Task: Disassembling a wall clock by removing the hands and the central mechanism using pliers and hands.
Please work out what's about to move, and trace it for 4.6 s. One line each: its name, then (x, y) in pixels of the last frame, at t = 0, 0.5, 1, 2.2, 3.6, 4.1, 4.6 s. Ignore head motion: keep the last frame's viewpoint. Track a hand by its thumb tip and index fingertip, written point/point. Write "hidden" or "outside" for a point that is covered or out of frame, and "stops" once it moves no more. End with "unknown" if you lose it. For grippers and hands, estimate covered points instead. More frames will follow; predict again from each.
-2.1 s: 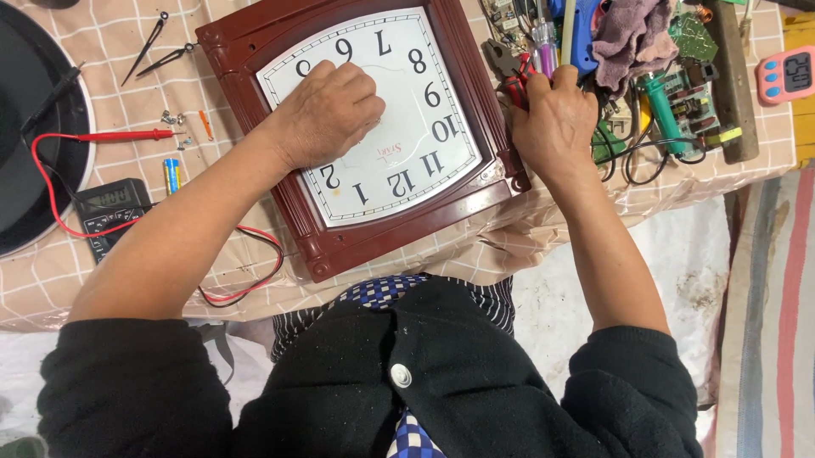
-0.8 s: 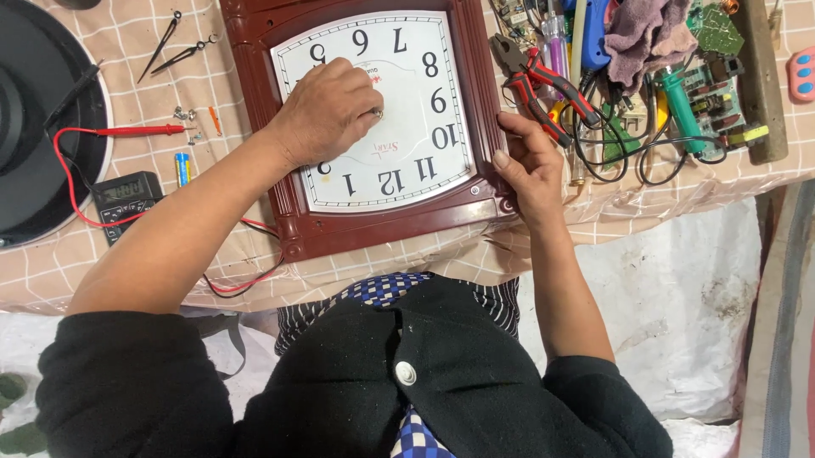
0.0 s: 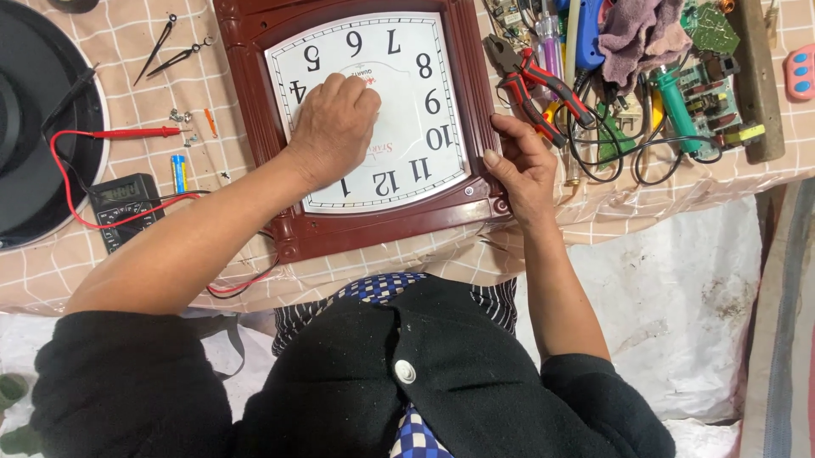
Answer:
left hand: (361, 105)/(361, 116) (359, 105)/(360, 113) (367, 119)/(364, 112) (349, 115)/(361, 120) (364, 112)/(358, 122) (366, 91)/(352, 119) (364, 122)/(358, 110)

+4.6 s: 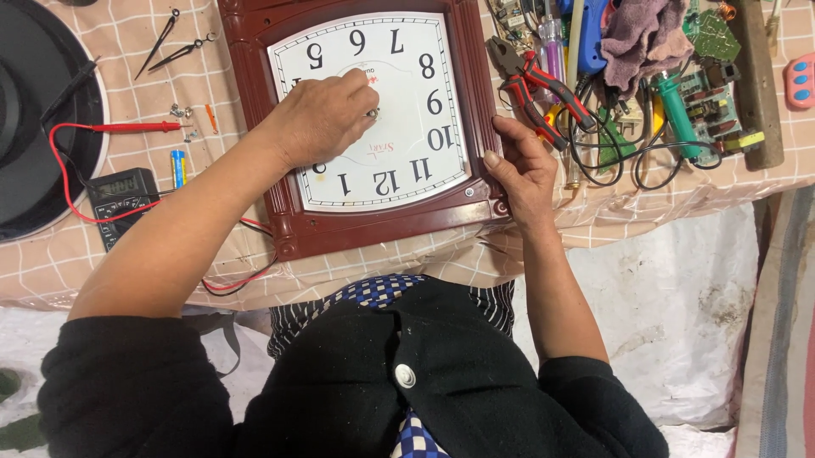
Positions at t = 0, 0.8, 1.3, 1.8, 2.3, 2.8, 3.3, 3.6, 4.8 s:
left hand: (367, 122)/(361, 109) (344, 111)/(365, 115) (361, 108)/(359, 117) (364, 109)/(359, 124) (362, 124)/(366, 108) (373, 107)/(357, 113) (381, 105)/(362, 105) (361, 106)/(363, 106) (366, 163)/(359, 113)

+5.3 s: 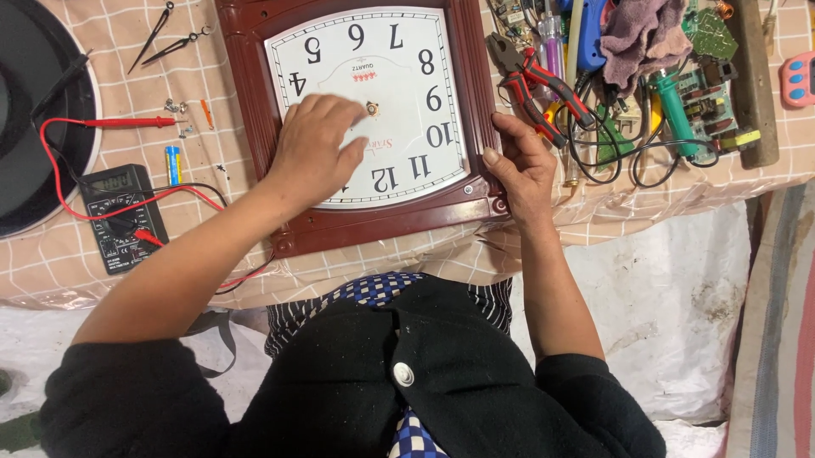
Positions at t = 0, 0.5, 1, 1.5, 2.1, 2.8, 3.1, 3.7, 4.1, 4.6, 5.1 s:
left hand: (366, 145)/(366, 116) (370, 104)/(356, 113) (356, 92)/(356, 113) (367, 117)/(375, 103) (373, 109)/(365, 103) (346, 87)/(363, 104) (349, 87)/(362, 106) (386, 85)/(357, 94) (359, 121)/(375, 98) (368, 113)/(372, 109) (368, 118)/(371, 110)

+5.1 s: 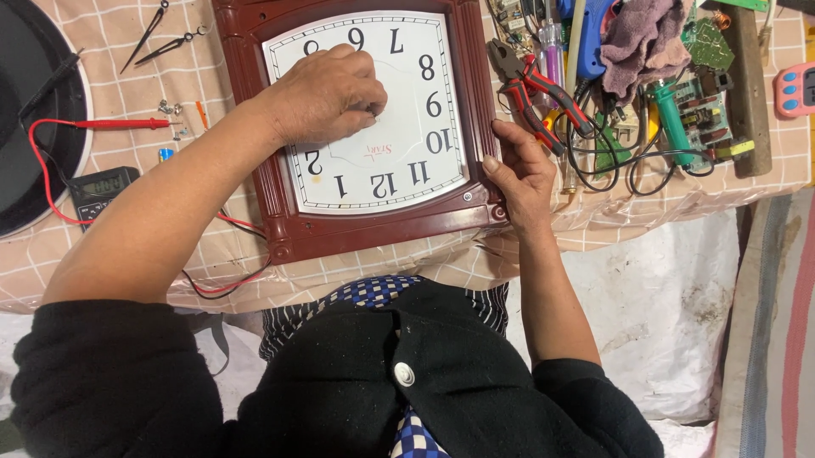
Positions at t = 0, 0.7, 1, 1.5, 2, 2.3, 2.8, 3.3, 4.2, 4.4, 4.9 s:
small metal nut: hidden (374, 107) (364, 76) (353, 107) (347, 133) (343, 141) (262, 97) (196, 61) stops
left hand: (368, 122)/(370, 114) (375, 109)/(362, 99) (362, 79)/(351, 87) (355, 103)/(345, 106) (343, 138)/(343, 118) (336, 143)/(335, 123) (150, 33)/(142, 19) (176, 42)/(187, 35) (200, 27)/(200, 45) (248, 55)/(221, 24) (248, 70)/(232, 53)

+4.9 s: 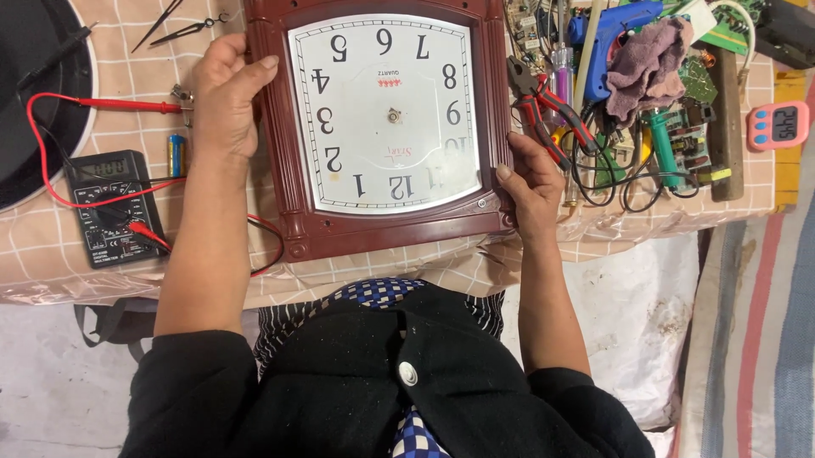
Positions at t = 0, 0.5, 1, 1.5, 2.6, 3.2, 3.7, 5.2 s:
left hand: (275, 63)/(261, 43) (288, 81)/(247, 25) (293, 94)/(271, 41) (301, 92)/(264, 48) (301, 94)/(274, 43) (300, 92)/(281, 42) (303, 92)/(268, 53) (305, 82)/(272, 49)
right hand: (501, 169)/(513, 137) (498, 166)/(512, 136) (495, 151)/(507, 124) (408, 129)/(388, 93) (406, 121)/(379, 95) (403, 111)/(369, 79) (355, 57)/outside (421, 105)/(426, 90)

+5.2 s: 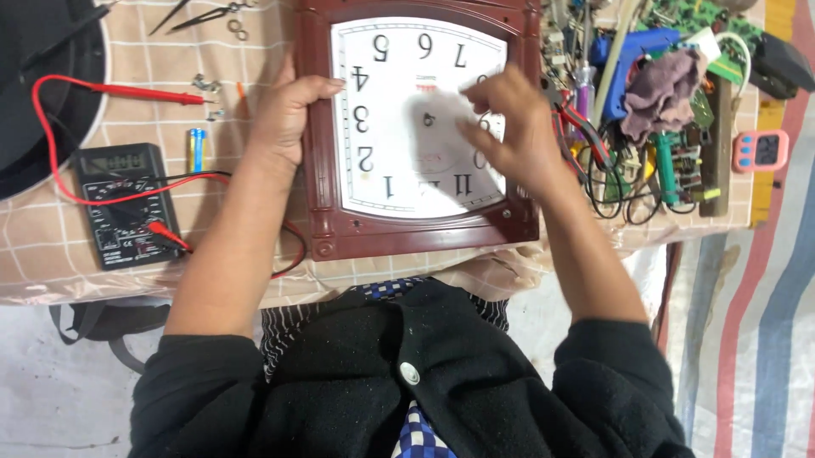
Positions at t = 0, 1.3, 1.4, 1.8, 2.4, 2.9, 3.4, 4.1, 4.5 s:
maroon-framed wall clock: (422, 118) (418, 124) (418, 122) (424, 126) (437, 130) (444, 132) (481, 114) (494, 116) (500, 118)
round black plastic mechanism holder: hidden hidden hidden hidden hidden hidden hidden (375, 105) (338, 75)
left hand: (341, 84)/(301, 47) (324, 93)/(312, 54) (322, 93)/(314, 60) (327, 94)/(324, 56) (335, 102)/(333, 72) (329, 73)/(346, 65) (369, 99)/(359, 64) (402, 118)/(395, 113) (290, 71)/(275, 44)
right hand: (464, 117)/(468, 102) (524, 177)/(547, 140) (522, 177)/(548, 138) (518, 172)/(533, 142) (530, 185)/(550, 148) (532, 182)/(551, 145) (558, 173)/(578, 144) (564, 180)/(579, 133) (569, 182)/(577, 129)

